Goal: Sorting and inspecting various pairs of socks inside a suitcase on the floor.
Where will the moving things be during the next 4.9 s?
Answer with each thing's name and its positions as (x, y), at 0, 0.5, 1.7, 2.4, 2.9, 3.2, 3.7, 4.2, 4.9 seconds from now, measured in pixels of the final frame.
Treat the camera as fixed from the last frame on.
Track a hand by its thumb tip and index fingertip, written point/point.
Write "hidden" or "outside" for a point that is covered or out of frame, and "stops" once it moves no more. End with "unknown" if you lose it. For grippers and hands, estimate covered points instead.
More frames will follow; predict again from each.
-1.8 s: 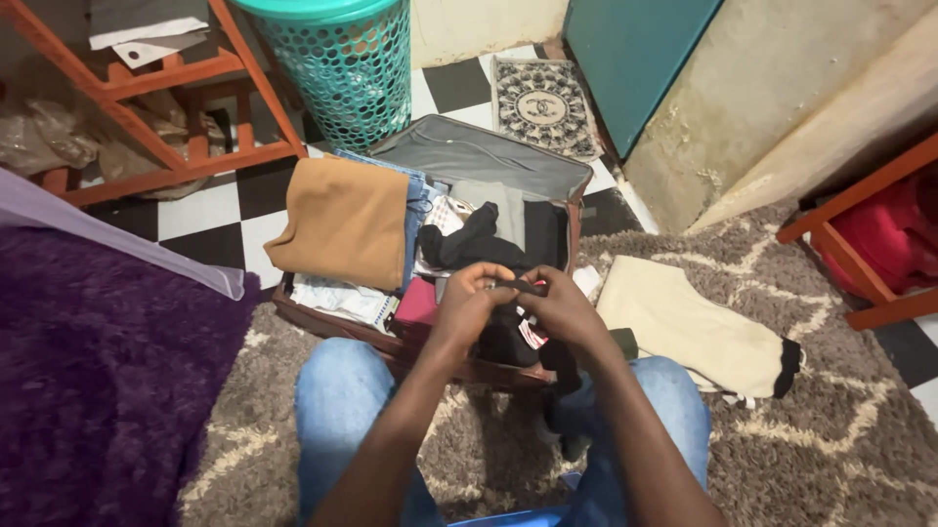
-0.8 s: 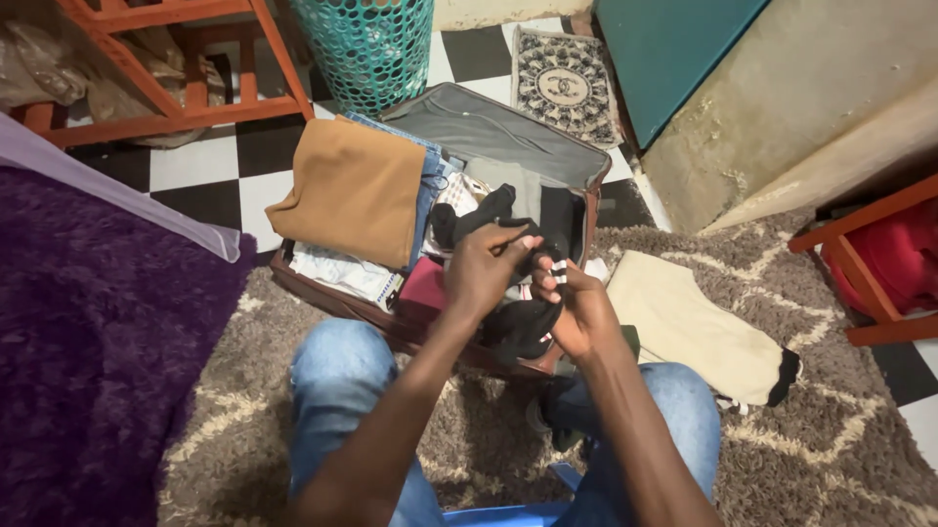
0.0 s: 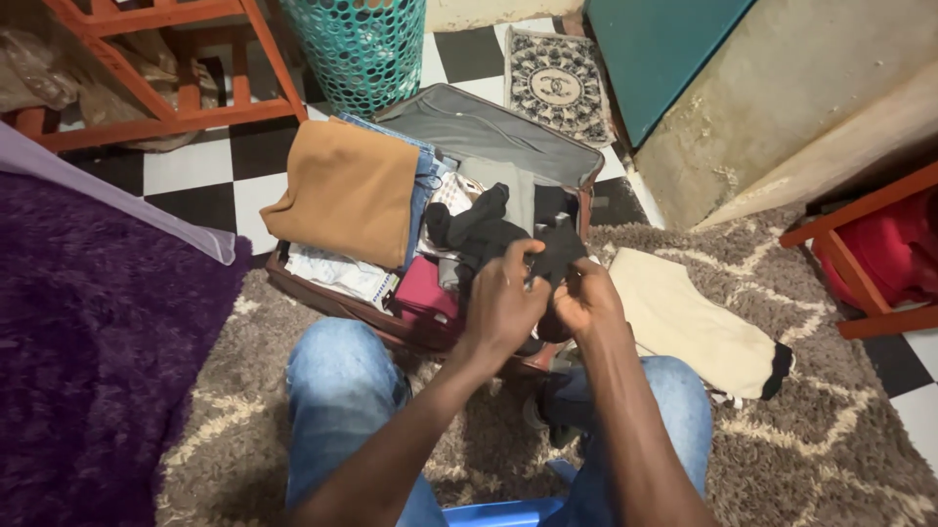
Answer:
black sock with white stripes: (554, 253) (538, 254) (584, 269) (556, 290) (555, 285) (563, 287) (501, 276) (394, 253) (497, 256)
left hand: (541, 281)/(538, 247) (554, 299)/(571, 273) (599, 346)/(601, 332) (514, 240)/(509, 238) (502, 225)/(505, 232) (512, 238)/(509, 236) (393, 190)/(407, 185) (284, 197)/(307, 187) (445, 185)/(455, 191)
right hand: (570, 255)/(558, 246) (535, 299)/(537, 279) (549, 259)/(550, 253) (517, 263)/(522, 266) (507, 259)/(498, 248) (514, 264)/(511, 255) (470, 261)/(457, 259) (494, 305)/(467, 282) (514, 253)/(494, 251)

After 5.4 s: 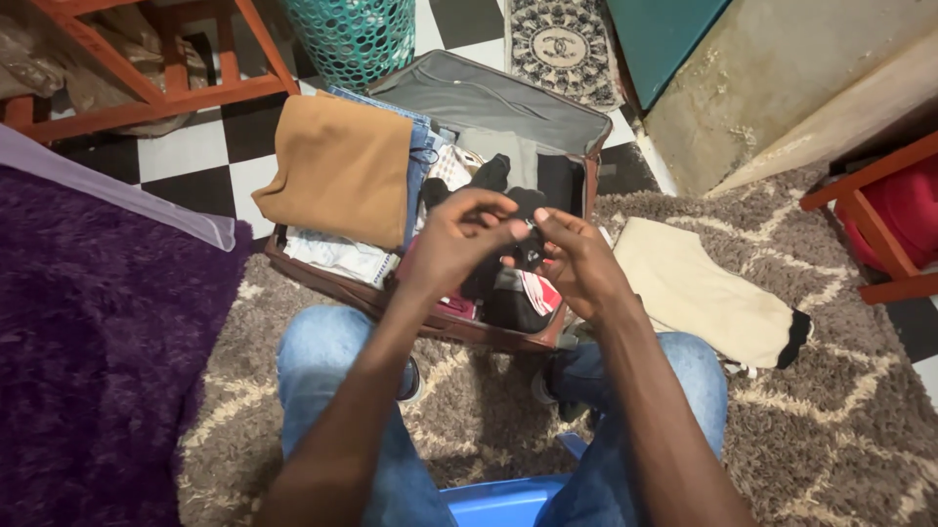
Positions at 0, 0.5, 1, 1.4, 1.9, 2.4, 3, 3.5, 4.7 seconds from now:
left hand: (518, 231)/(513, 210) (495, 196)/(508, 211) (496, 207)/(502, 205) (510, 204)/(510, 207) (518, 218)/(519, 219) (514, 211)/(517, 215) (516, 227)/(507, 215) (519, 240)/(526, 212) (496, 220)/(487, 200)
right hand: (541, 214)/(521, 214) (532, 231)/(537, 198) (538, 216)/(543, 215) (519, 227)/(532, 210) (542, 229)/(548, 229) (542, 229)/(541, 219) (550, 234)/(562, 224) (553, 238)/(558, 223) (540, 223)/(539, 205)

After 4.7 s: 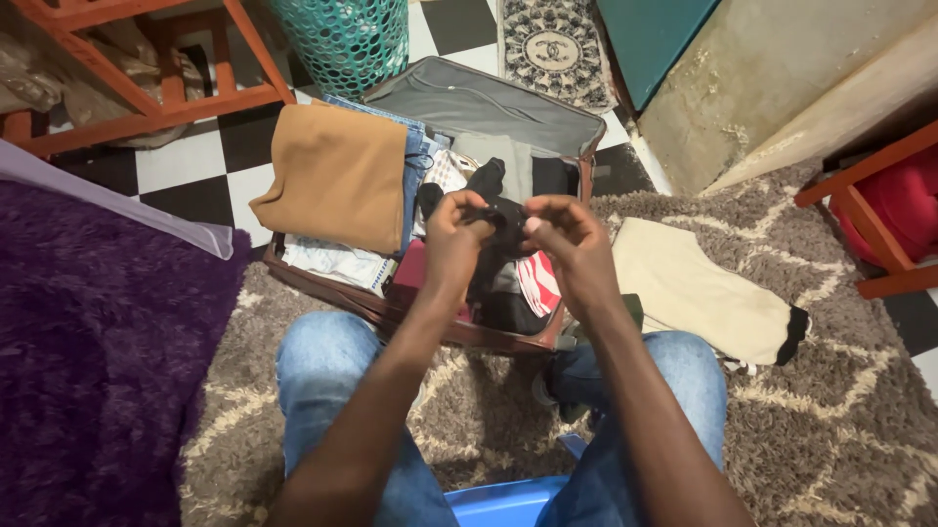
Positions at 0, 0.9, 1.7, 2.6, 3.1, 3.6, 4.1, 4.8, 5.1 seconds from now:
black sock with white stripes: (504, 225) (525, 235) (518, 234) (511, 225) (518, 232) (517, 234) (512, 240) (538, 222) (528, 220)
left hand: (492, 222)/(482, 203) (520, 230)/(517, 216) (522, 228)/(516, 212) (510, 220)/(493, 210) (506, 216)/(499, 211) (510, 220)/(504, 214) (501, 202)/(501, 192) (510, 227)/(522, 200) (483, 223)/(500, 193)
right hand: (534, 224)/(534, 206) (546, 215)/(543, 211) (536, 220)/(533, 213) (512, 233)/(521, 212) (538, 222)/(537, 214) (538, 225)/(529, 219) (531, 228)/(549, 227) (575, 198)/(579, 212) (580, 195)/(565, 208)

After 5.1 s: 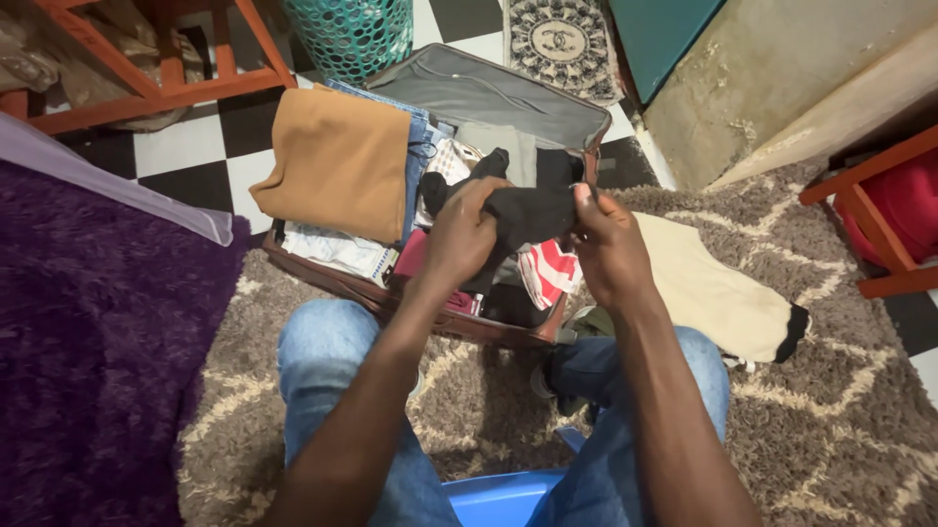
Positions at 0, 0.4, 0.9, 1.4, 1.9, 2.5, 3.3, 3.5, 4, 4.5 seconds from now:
black sock with white stripes: (531, 214) (520, 208) (519, 217) (525, 206) (526, 204) (538, 185) (534, 202) (512, 204) (526, 203) (526, 201)
left hand: (484, 216)/(503, 186) (477, 209)/(495, 183) (485, 235)/(506, 192) (497, 226)/(489, 199) (492, 226)/(494, 189) (458, 181)/(467, 174) (460, 178)/(468, 170) (434, 180)/(423, 165) (526, 235)/(524, 180) (520, 229)/(517, 179)
right hand: (584, 189)/(569, 203) (578, 189)/(554, 200) (580, 193)/(558, 210) (599, 187)/(580, 202) (600, 193)/(580, 198) (633, 186)/(620, 186) (614, 182)/(601, 189) (590, 189)/(580, 199) (548, 207)/(540, 197) (546, 208)/(539, 196)

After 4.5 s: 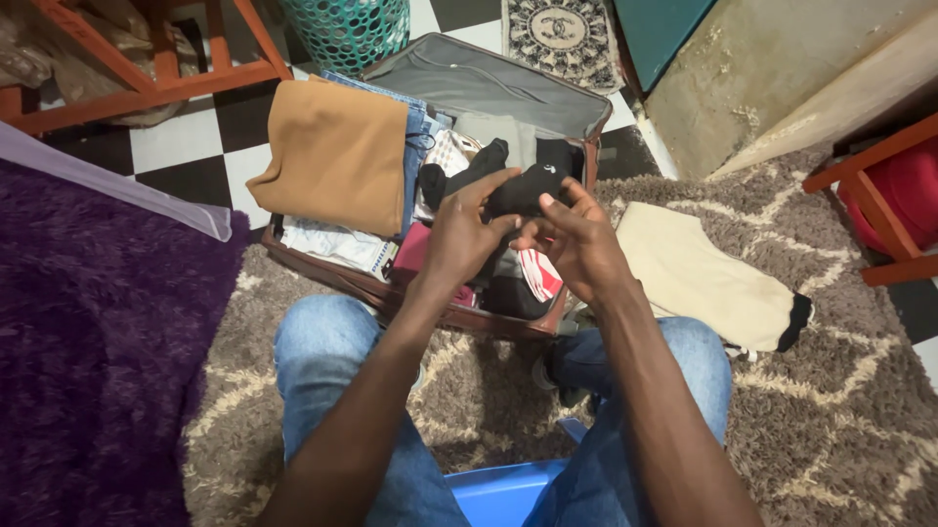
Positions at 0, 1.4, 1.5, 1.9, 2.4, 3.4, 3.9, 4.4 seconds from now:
black sock with white stripes: (525, 192) (521, 191) (515, 200) (501, 204) (510, 202) (496, 205) (511, 198) (502, 224)
left hand: (519, 221)/(516, 170) (516, 202)/(505, 182) (493, 193)/(490, 179) (473, 184)/(473, 173) (477, 174)/(480, 169) (478, 183)/(470, 181) (483, 174)/(480, 188) (479, 171)/(488, 178)
right hand: (546, 199)/(538, 187) (503, 252)/(511, 184) (500, 258)/(506, 192) (533, 206)/(533, 183) (506, 236)/(507, 212) (521, 231)/(518, 210) (536, 231)/(541, 202) (510, 213)/(512, 207)

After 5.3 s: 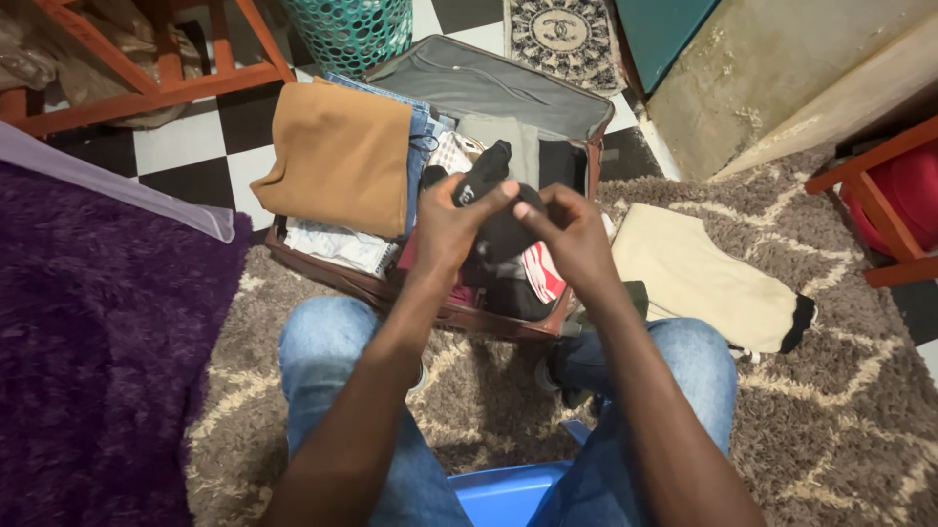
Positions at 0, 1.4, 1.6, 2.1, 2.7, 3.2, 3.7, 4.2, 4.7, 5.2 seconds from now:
black sock with white stripes: (503, 224) (498, 198) (512, 212) (512, 204) (505, 239) (509, 242) (491, 218) (498, 216) (508, 216) (518, 210)
left hand: (512, 189)/(502, 187) (430, 164)/(421, 197) (482, 203)/(443, 166) (517, 207)/(522, 193) (513, 200)/(510, 190) (487, 184)/(500, 186) (434, 158)/(436, 174) (443, 182)/(444, 179) (462, 201)/(457, 185) (459, 197)/(461, 182)
right hand: (520, 212)/(530, 218) (563, 216)/(564, 190) (556, 210)/(557, 192) (545, 216)/(542, 196) (512, 230)/(530, 223) (515, 230)/(534, 239) (515, 249)/(518, 231) (532, 240)/(544, 203) (550, 224)/(548, 207) (573, 208)/(569, 194)

